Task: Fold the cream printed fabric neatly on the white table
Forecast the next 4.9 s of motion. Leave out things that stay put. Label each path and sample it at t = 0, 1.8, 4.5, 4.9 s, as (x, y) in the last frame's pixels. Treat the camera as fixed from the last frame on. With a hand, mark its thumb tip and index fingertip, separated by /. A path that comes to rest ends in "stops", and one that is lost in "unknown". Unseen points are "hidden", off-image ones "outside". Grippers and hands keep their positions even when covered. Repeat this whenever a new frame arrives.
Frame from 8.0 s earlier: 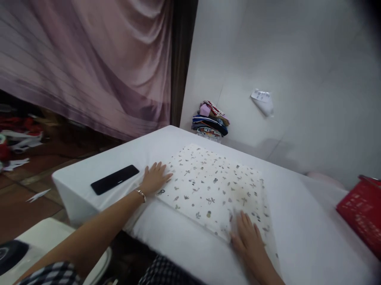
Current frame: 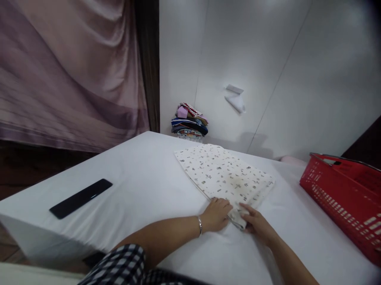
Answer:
cream printed fabric: (223, 173) (211, 182) (204, 177) (206, 176)
left hand: (228, 221)/(233, 211) (183, 253)/(197, 246) (178, 147)/(174, 151) (175, 171)/(171, 175)
right hand: (240, 213)/(240, 204) (265, 202)/(268, 204) (235, 167)/(238, 167) (253, 192)/(255, 192)

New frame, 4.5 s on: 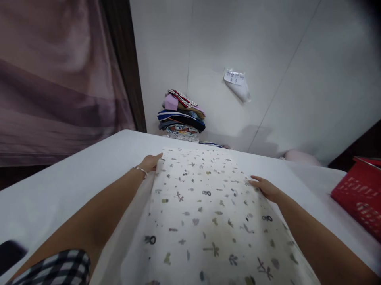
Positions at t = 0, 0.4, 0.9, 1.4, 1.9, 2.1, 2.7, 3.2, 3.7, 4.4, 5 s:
cream printed fabric: (206, 199) (210, 206) (213, 219) (190, 227) (191, 235) (190, 233) (193, 230) (194, 233) (191, 229) (193, 239) (189, 231)
left hand: (164, 155)/(160, 162) (157, 207)/(152, 209) (148, 257)/(144, 230) (92, 263)/(84, 253) outside outside outside outside outside outside outside
right hand: (249, 180)/(249, 177) (286, 229)/(280, 218) (306, 279)/(290, 245) outside outside outside outside outside outside outside outside

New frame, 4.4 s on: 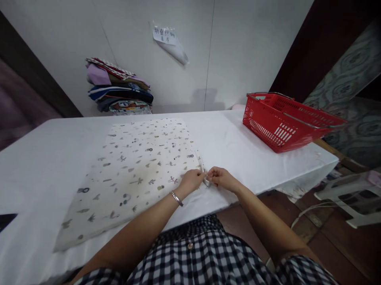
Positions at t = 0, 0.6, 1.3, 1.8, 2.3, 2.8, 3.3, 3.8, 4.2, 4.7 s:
left hand: (206, 173)/(202, 182) (204, 175)/(203, 181) (204, 185)/(201, 183) (202, 190)/(199, 188) (194, 191)/(191, 192) (198, 168)/(194, 172) (200, 163)/(197, 165) (196, 162)/(196, 165) stops
right hand: (208, 179)/(210, 177) (207, 176)/(209, 179) (209, 169)/(208, 172) (211, 172)/(209, 172) (212, 181)/(209, 170) (210, 180)/(208, 171) (208, 184)/(203, 174) (207, 177)/(205, 174) (200, 158)/(198, 160) (200, 155)/(198, 156)

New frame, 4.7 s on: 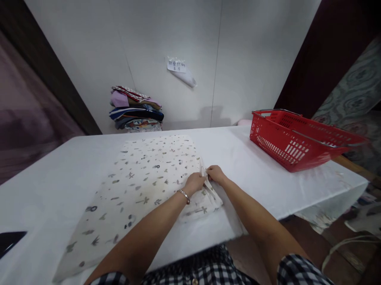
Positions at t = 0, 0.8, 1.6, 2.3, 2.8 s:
left hand: (205, 178)/(204, 183) (207, 178)/(206, 183) (204, 180)/(203, 180) (208, 180)/(206, 176) unknown
right hand: (207, 173)/(206, 174) (206, 172)/(205, 174) (210, 182)/(210, 181) stops

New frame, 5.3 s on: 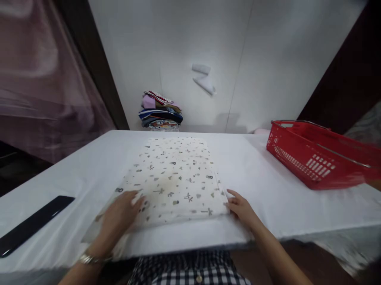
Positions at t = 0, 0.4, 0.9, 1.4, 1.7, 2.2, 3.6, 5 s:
right hand: (227, 203)/(226, 191) (229, 208)/(228, 194) (230, 209)/(227, 194) (227, 195)/(226, 196) (223, 195)/(222, 196) (223, 191)/(221, 191) (221, 196)/(219, 189) (228, 205)/(222, 187)

